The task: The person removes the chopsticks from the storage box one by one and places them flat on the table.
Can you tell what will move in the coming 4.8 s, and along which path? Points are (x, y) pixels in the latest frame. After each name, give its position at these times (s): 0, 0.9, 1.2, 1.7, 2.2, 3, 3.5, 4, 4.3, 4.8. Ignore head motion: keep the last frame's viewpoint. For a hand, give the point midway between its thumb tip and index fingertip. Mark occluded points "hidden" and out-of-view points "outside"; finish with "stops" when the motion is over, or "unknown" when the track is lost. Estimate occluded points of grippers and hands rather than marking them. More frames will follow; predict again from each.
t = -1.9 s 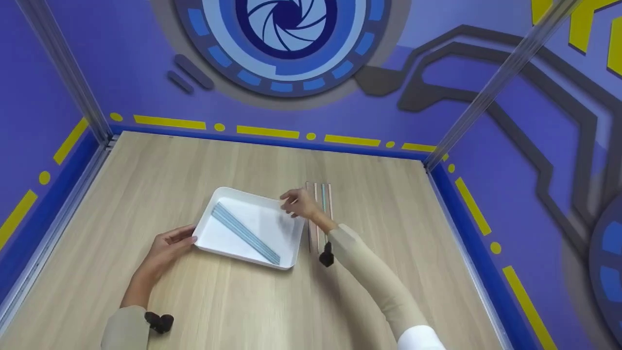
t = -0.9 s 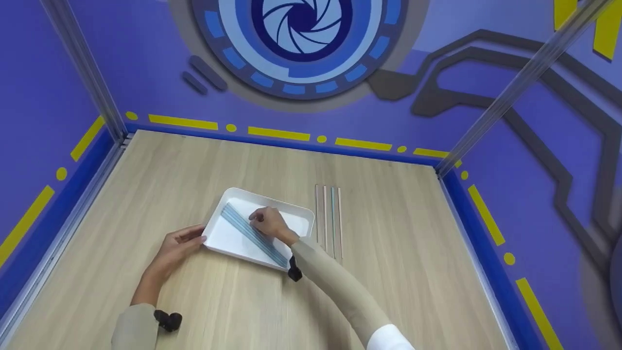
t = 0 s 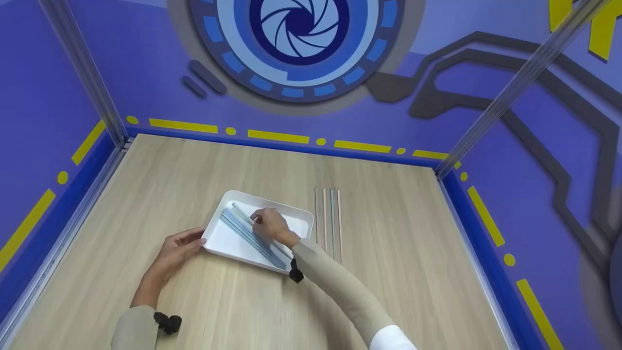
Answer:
pale green chopstick: (261, 230) (279, 214) (286, 218) (301, 218) (326, 219) (347, 226) stops
right hand: (258, 226) (281, 202) (289, 202) (304, 202) (329, 205) (349, 214) (349, 216) (348, 215) (350, 214) (323, 203)

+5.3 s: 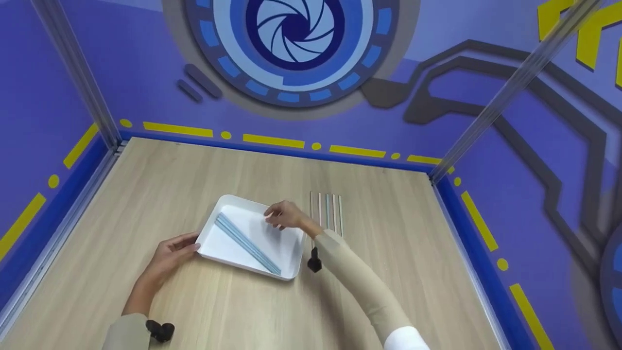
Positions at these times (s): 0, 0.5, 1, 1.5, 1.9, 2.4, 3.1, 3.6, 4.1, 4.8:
light blue chopstick: (251, 243) (251, 243) (250, 241) (255, 238) (260, 227) (271, 216) (288, 214) (300, 215) (324, 218) (345, 227)
right hand: (270, 221) (254, 231) (248, 233) (250, 233) (255, 222) (269, 207) (288, 200) (303, 201) (327, 203) (350, 215)

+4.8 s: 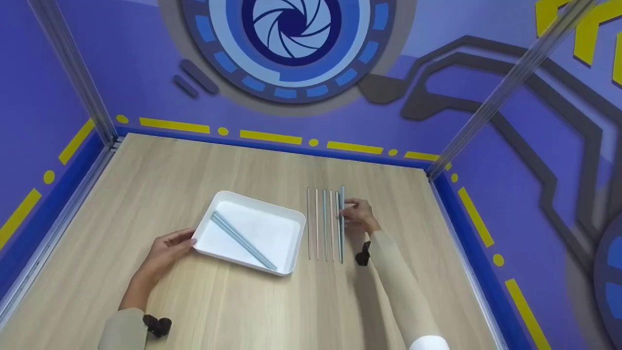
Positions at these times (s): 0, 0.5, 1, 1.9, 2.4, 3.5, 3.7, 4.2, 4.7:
light blue chopstick: (246, 239) (246, 239) (246, 239) (246, 239) (246, 239) (252, 239) (255, 237) (263, 225) (274, 220)
right hand: (346, 211) (348, 216) (348, 215) (330, 204) (277, 215) (251, 236) (253, 234) (263, 221) (275, 211)

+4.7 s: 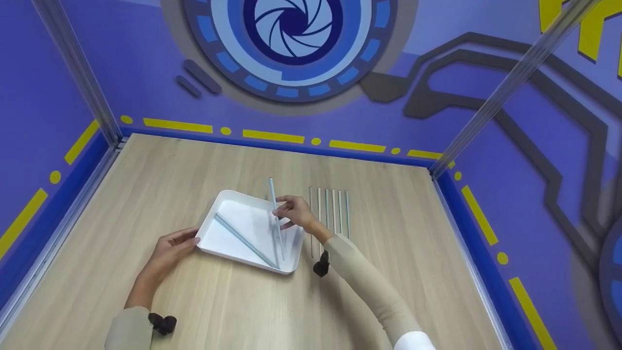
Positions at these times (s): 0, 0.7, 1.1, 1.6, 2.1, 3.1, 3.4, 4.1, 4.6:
light blue chopstick: (277, 219) (289, 217) (304, 216) (332, 216) (352, 219) (356, 225) stops
right hand: (278, 210) (291, 208) (306, 207) (335, 207) (355, 209) (359, 219) (359, 219) (361, 219) (343, 215)

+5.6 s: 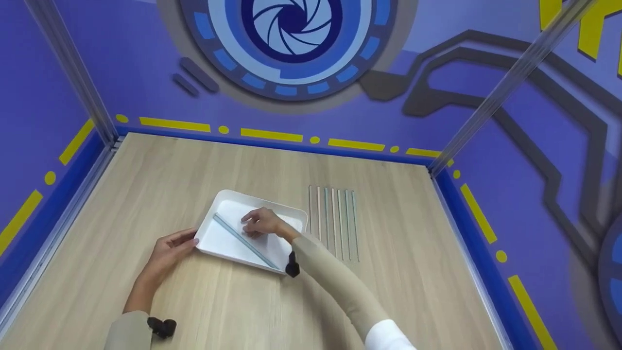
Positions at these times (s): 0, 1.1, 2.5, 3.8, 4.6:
pale green chopstick: (246, 241) (248, 240) (275, 214) (307, 218) (340, 222)
right hand: (247, 230) (242, 233) (272, 203) (308, 205) (343, 209)

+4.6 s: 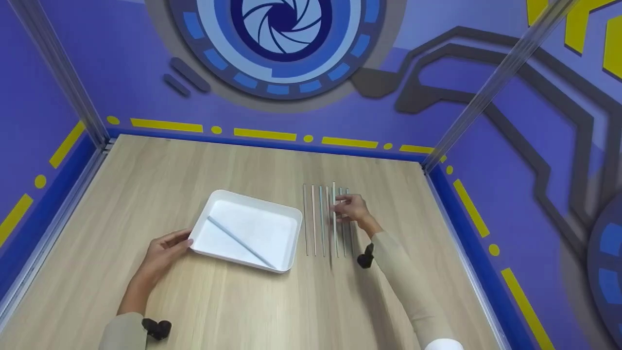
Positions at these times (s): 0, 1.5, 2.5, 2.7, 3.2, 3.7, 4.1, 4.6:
pale green chopstick: (334, 220) (360, 225) stops
right hand: (337, 207) (362, 214) (361, 213) (356, 209) (313, 201) (264, 220) (239, 236) (236, 237)

